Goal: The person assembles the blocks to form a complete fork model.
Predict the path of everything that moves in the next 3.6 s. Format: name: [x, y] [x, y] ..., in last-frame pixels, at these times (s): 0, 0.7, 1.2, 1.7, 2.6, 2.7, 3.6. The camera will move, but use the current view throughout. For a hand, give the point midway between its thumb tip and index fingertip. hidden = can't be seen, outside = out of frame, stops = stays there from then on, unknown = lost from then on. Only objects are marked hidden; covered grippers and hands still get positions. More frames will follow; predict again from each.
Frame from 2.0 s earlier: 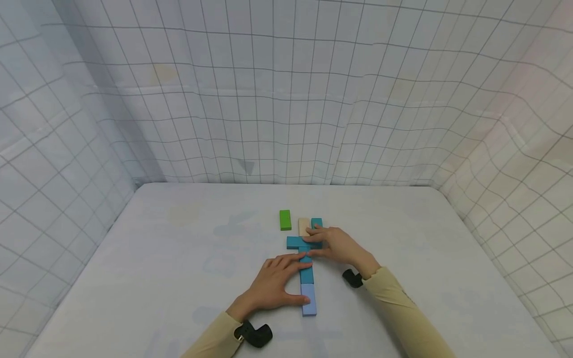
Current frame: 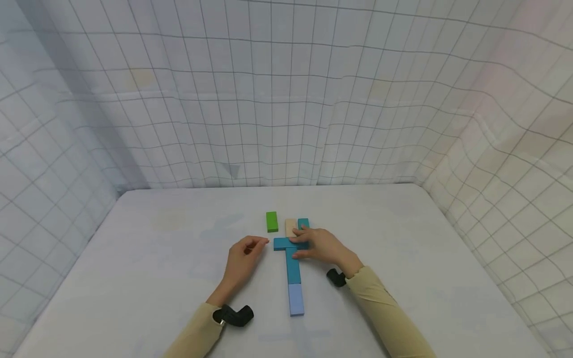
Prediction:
left hand: [259, 241] [262, 219] [263, 224] [262, 227] [263, 228] unknown

